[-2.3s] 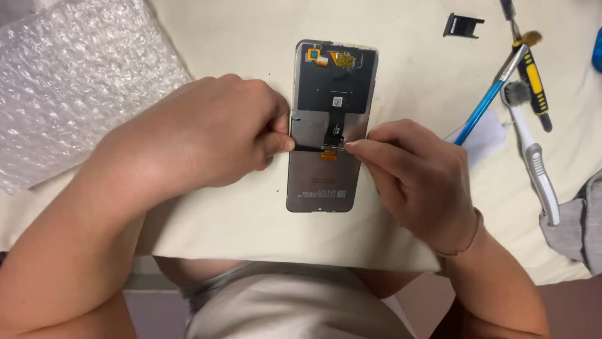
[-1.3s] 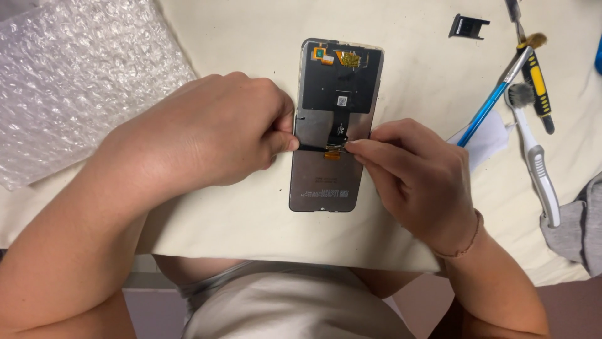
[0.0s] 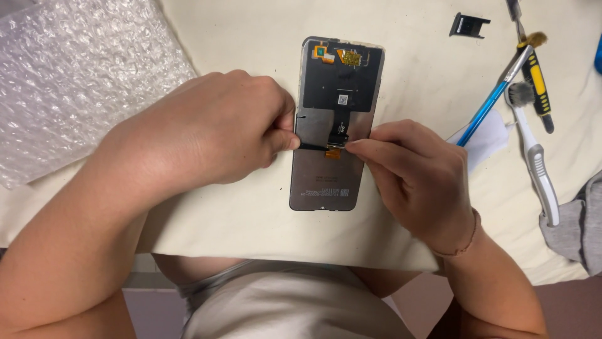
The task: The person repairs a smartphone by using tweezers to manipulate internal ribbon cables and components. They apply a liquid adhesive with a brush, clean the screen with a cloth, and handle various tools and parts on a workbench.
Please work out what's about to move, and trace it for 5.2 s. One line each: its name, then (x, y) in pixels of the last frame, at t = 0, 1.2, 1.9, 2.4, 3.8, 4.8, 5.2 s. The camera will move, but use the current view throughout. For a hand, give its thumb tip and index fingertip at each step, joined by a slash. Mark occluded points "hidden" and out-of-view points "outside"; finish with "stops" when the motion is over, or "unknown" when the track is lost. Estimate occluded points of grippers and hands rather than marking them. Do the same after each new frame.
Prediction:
slim black tweezers: (308, 147) (308, 146) (308, 146) (306, 150) (262, 44) (279, 58) (279, 61)
black tweezers with silver tips: (342, 146) (345, 146) (342, 145) (357, 140) (379, 101) stops
phone display ribbon cable: (339, 133) (343, 131) (342, 131) (341, 133) (366, 81) stops
left hand: (287, 138)/(273, 152) (284, 139)/(265, 158) (286, 140)/(269, 155) (290, 140)/(266, 165) (273, 50)/(272, 45) (284, 58)/(275, 62) (279, 58)/(274, 69)
right hand: (373, 142)/(355, 148) (369, 146)/(357, 146) (375, 143)/(354, 146) (378, 143)/(366, 140) (399, 106)/(391, 96) (394, 111)/(384, 100) (393, 111)/(383, 100)

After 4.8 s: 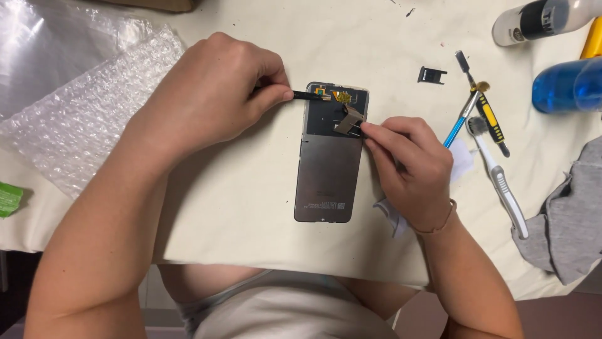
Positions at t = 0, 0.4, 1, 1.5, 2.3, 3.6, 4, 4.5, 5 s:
slim black tweezers: (282, 92) (282, 95) (283, 95) (299, 103) (265, 85) (288, 103) (301, 106) (296, 108) (297, 110)
black tweezers with silver tips: (360, 130) (360, 130) (360, 102) (340, 110) (337, 112) (336, 113) (380, 116) (386, 115) (389, 110)
phone display ribbon cable: (349, 120) (349, 120) (339, 127) stops
left hand: (286, 93)/(279, 95) (283, 94)/(278, 101) (284, 99)/(281, 102) (279, 102)/(278, 112) (277, 108)/(297, 77) (272, 105)/(276, 112) (270, 103)/(275, 106) (260, 108)/(269, 124) (263, 110)/(263, 127)
right hand: (375, 136)/(367, 127) (375, 136)/(366, 127) (375, 102)/(364, 98) (359, 108)/(345, 108) (353, 108)/(340, 110) (354, 108)/(339, 111) (361, 107)/(342, 113) (360, 108)/(347, 112) (354, 111)/(343, 109)

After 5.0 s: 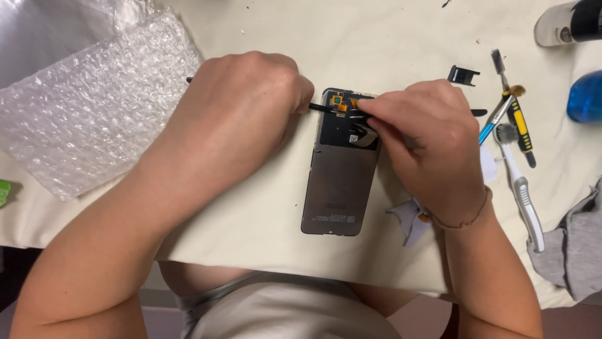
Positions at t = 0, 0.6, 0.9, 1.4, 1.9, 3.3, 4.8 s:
slim black tweezers: (311, 106) (311, 107) (311, 107) (311, 107) (311, 108) (311, 107) (284, 88)
black tweezers with silver tips: (414, 113) (404, 114) (406, 115) (406, 114) (407, 114) (405, 114) (452, 113)
left hand: (274, 106)/(272, 124) (274, 101)/(275, 122) (272, 106)/(276, 122) (269, 104)/(274, 124) (272, 103)/(277, 123) (275, 101)/(274, 122) (268, 99)/(290, 98)
right hand: (374, 111)/(362, 109) (364, 107)/(357, 112) (367, 108)/(359, 112) (367, 109)/(357, 111) (365, 107)/(359, 115) (364, 106)/(354, 113) (430, 108)/(430, 85)

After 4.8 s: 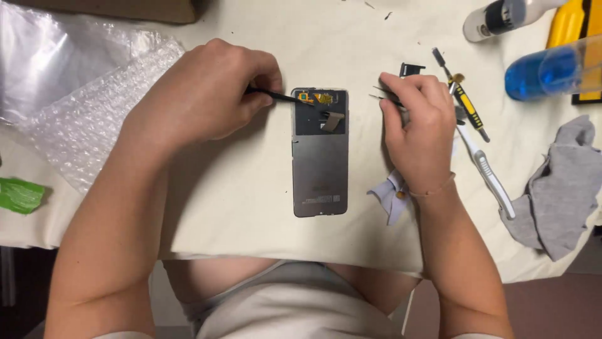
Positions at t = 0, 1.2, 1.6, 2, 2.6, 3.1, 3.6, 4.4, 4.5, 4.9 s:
slim black tweezers: (268, 93) (202, 36) stops
small dropper bottle with black label: (503, 15) (375, 187) (371, 186) (368, 195) (383, 217) (371, 247) (394, 247) (478, 17) (468, 28) (468, 28)
blue double-ended brush: (452, 89) (452, 89) (452, 89) (452, 89) (452, 89) (452, 89) (452, 89) (452, 89) (452, 89) (445, 134)
left hand: (255, 99)/(272, 98) (299, 124)/(301, 89) (298, 123)/(298, 95) (296, 126)/(301, 87) (297, 138)/(292, 90) (299, 135)/(292, 88) (296, 144)/(294, 90) stops
right hand: (389, 98)/(384, 79) (360, 191)/(376, 167) (358, 189)/(369, 168) (354, 197)/(366, 176) (374, 219)/(389, 201) (363, 244)/(375, 230) (383, 251)/(405, 234) (466, 20)/outside (467, 39)/(528, 17) (439, 137)/(440, 152)

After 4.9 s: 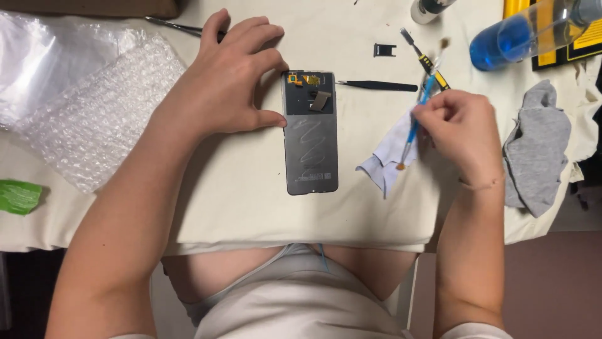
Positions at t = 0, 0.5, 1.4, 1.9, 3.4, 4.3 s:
blue double-ended brush: (422, 104) (363, 130) (360, 116) (368, 117) (380, 131) (387, 135)
left hand: (283, 131)/(279, 72) (280, 110)/(283, 80) (280, 104)/(283, 76) (280, 106)/(282, 74) (283, 140)/(294, 71) (280, 135)/(292, 73)
right hand: (417, 109)/(420, 122) (352, 132)/(336, 134) (358, 129)/(340, 129) (365, 135)/(347, 134) (359, 152)/(350, 158) (366, 153)/(353, 157)

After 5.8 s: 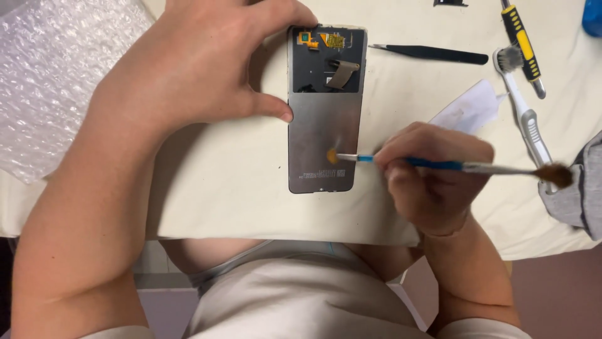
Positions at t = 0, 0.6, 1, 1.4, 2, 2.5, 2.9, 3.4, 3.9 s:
blue double-ended brush: (444, 165) (456, 169) (409, 184) (412, 171) (375, 129) (412, 163) (470, 106) (432, 218) (369, 240)
left hand: (288, 122)/(304, 26) (325, 175)/(334, 25) (287, 174)/(313, 16) (285, 101)/(289, 46) (282, 39)/(276, 43) (285, 41)/(287, 43) (281, 46)/(286, 47) (289, 88)/(282, 44) (290, 87)/(279, 45)
right hand: (397, 155)/(379, 159) (410, 161)/(389, 162) (374, 176)/(350, 182) (376, 161)/(356, 171) (362, 115)/(338, 109) (387, 154)/(361, 162) (453, 84)/(428, 81) (415, 203)/(394, 197) (364, 229)/(340, 226)

